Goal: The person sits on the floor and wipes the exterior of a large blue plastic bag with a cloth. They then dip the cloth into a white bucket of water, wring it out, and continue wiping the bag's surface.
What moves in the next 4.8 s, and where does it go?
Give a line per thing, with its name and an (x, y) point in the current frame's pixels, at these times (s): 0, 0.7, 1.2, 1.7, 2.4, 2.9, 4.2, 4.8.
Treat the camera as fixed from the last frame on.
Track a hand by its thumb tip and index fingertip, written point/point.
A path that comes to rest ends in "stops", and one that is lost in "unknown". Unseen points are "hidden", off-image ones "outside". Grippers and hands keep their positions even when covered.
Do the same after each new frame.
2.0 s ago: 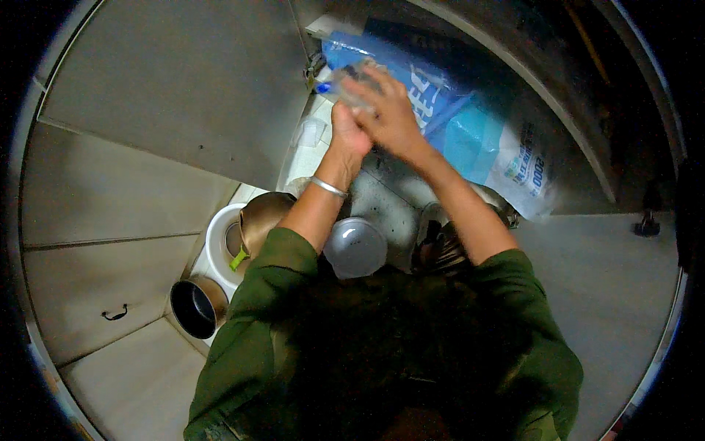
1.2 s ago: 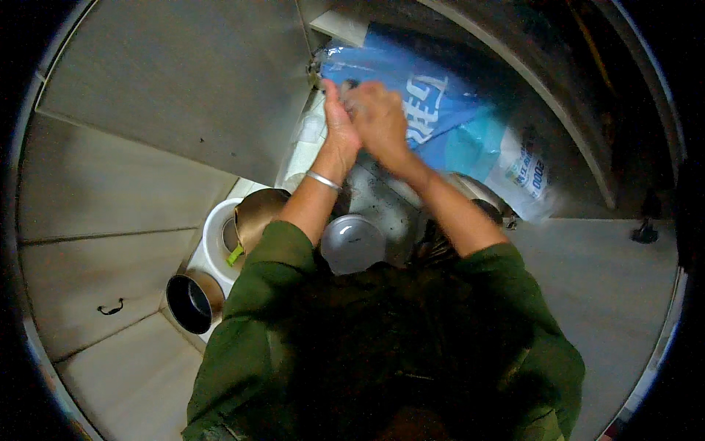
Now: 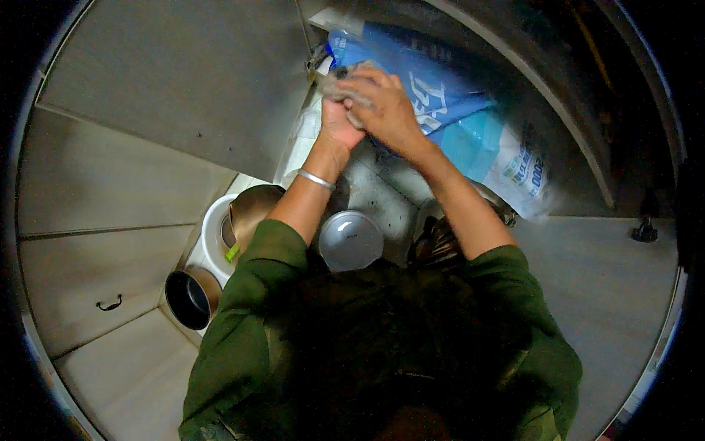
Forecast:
large blue plastic bag: (443, 112) (445, 111) (432, 123) (402, 130) (417, 118) stops
grey striped cloth: (344, 88) (348, 69) (442, 89) (421, 100) (180, 227) (242, 240) (256, 244) (256, 244)
metal strainer with green handle: (229, 236) (229, 236) (229, 236) (229, 236) (229, 236) (229, 236) (231, 225) (202, 235)
left hand: (324, 74)/(365, 66) (338, 69)/(368, 59) (316, 69)/(333, 63) (334, 57)/(313, 42) (181, 203)/(181, 187) (254, 240)/(243, 236) (241, 232)/(246, 233) (222, 244)/(208, 247)
right hand: (354, 102)/(348, 84) (354, 77)/(347, 63) (454, 47)/(447, 47) (434, 46)/(408, 45) (395, 56)/(363, 47) (321, 109)/(314, 106) (297, 167)/(298, 168) (332, 164)/(331, 162)

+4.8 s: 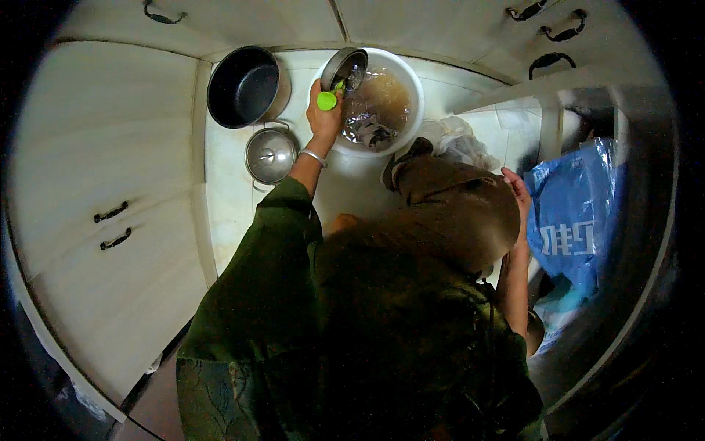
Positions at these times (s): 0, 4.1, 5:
grey striped cloth: (370, 132) (370, 132) (362, 106)
metal strainer with green handle: (345, 72) (258, 87) (258, 87)
left hand: (341, 93)/(323, 79) (321, 114)/(325, 105) (351, 98)/(356, 88)

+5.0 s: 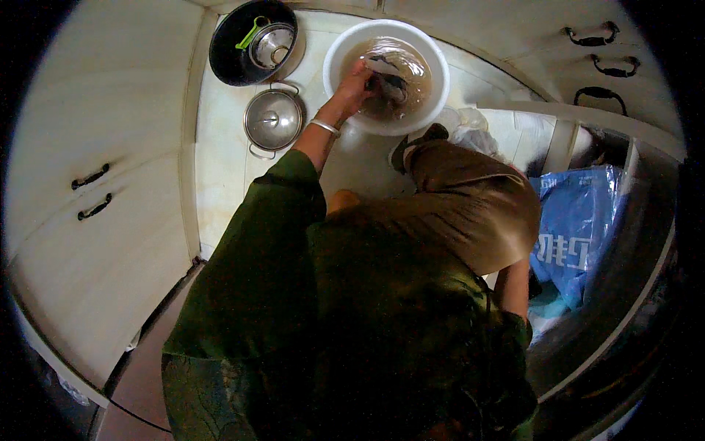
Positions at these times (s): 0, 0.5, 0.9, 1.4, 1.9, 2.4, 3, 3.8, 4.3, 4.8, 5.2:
grey striped cloth: (384, 80) (397, 68) (379, 83) (382, 83) (355, 81) (368, 77) (375, 81) (361, 64) (381, 72) (374, 74) (360, 65)
left hand: (370, 70)/(376, 61) (371, 49)/(384, 45) (355, 69)/(353, 69) (372, 71)/(382, 78) (348, 72)/(360, 70) (373, 59)/(386, 56) (368, 75)/(364, 68) (356, 53)/(373, 49) (359, 62)/(366, 62) (368, 70)/(379, 69) (350, 54)/(371, 50)

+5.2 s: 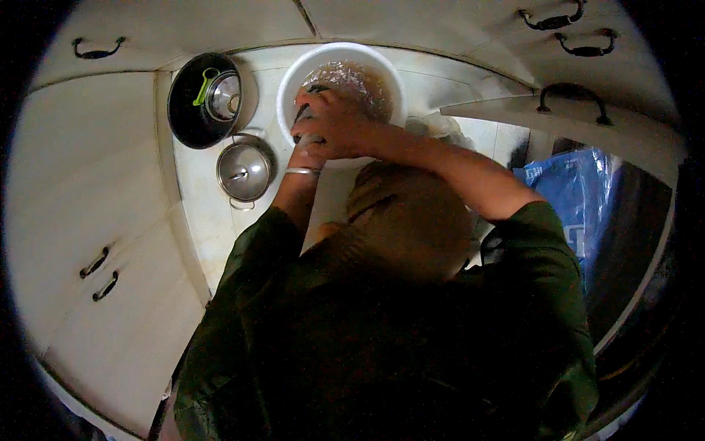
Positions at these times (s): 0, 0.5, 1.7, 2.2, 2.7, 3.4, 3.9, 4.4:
grey striped cloth: (306, 110) hidden (289, 97) (276, 117) (282, 79) (260, 87) (243, 147) (285, 155)
left hand: (298, 95)/(320, 83) (277, 86)/(300, 74) (267, 72)/(291, 58) (273, 134)/(256, 107) (198, 69)/(202, 55) (133, 83)/(157, 62) (127, 77)/(179, 46) (181, 53)/(219, 40)
right hand: (308, 144)/(299, 127) (261, 111)/(264, 99) (280, 57)/(300, 61) (276, 80)/(293, 73) (335, 70)/(356, 45) (336, 53)/(345, 40) (278, 89)/(278, 68) (256, 130)/(260, 104)

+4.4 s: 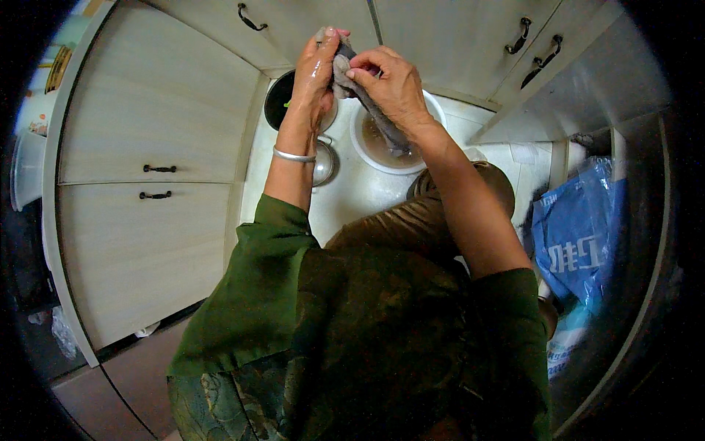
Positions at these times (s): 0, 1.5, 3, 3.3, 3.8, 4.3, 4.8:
grey striped cloth: (361, 94) (361, 84) (386, 89) (397, 100) (381, 116) (348, 107) (366, 119)
left hand: (332, 30)/(345, 34) (346, 28)/(351, 30) (398, 113)/(393, 85) (395, 124)/(398, 113) (351, 115)/(390, 122) (333, 86)/(369, 88) (335, 88)/(386, 102)
right hand: (353, 71)/(357, 63) (370, 60)/(361, 53) (390, 58)/(387, 49) (415, 55)/(414, 48) (404, 69)/(411, 54) (367, 81)/(368, 68) (353, 75)/(359, 79)

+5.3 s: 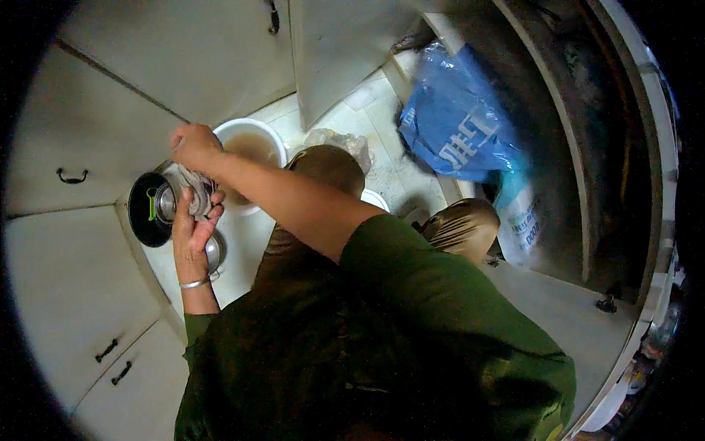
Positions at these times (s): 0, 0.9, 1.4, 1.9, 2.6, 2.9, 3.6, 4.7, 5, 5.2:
large blue plastic bag: (474, 149) (474, 149) (474, 149) (474, 149) (470, 133) (472, 131) (476, 137) (440, 138) (453, 135) (457, 139)
grey striped cloth: (193, 187) (194, 177) (189, 174) (217, 87) (528, 127) (527, 133) (501, 152) (519, 209) (546, 209) (546, 234)
left hand: (187, 189)/(201, 179) (215, 175)/(187, 162) (205, 165)/(188, 150) (219, 131)/(204, 104) (426, 61)/(407, 58) (438, 67)/(408, 68) (434, 67)/(406, 68) (366, 33)/(355, 36) (366, 37)/(359, 41) (379, 39)/(378, 44)
right hand: (179, 158)/(177, 149) (188, 145)/(191, 143) (175, 143)/(199, 126) (218, 114)/(229, 87) (523, 128)/(532, 131) (521, 134)/(531, 137) (502, 151)/(514, 153) (539, 208)/(535, 215) (564, 222)/(562, 212) (560, 234)/(557, 225)

